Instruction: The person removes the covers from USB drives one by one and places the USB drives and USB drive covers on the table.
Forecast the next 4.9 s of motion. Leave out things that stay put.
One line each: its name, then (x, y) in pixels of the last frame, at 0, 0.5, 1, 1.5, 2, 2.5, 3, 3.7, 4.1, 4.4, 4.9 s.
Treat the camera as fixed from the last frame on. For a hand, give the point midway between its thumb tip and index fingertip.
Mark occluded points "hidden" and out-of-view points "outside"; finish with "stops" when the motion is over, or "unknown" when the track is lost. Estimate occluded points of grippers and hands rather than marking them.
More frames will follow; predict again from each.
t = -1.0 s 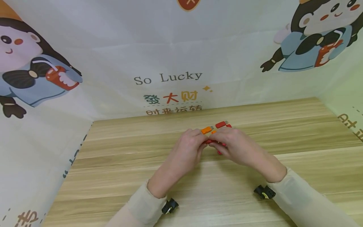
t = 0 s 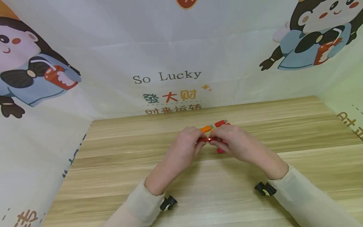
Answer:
red USB drive cover: (214, 139) (215, 136) (217, 136) (220, 138) (222, 141) (222, 143) (222, 143) (222, 144) (220, 146) (217, 146) (214, 143)
left hand: (200, 139) (197, 137) (194, 136) (191, 137) (191, 137) (191, 138) (192, 140) (192, 140) (193, 140) (192, 139) (190, 138)
right hand: (203, 141) (204, 139) (206, 138) (210, 140) (213, 142) (213, 144) (213, 144) (212, 145) (212, 146) (209, 145) (206, 144)

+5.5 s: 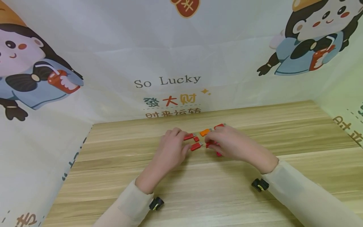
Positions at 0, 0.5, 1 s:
red USB drive cover: (208, 145) (205, 146) (202, 149)
left hand: (185, 138) (178, 136) (173, 137)

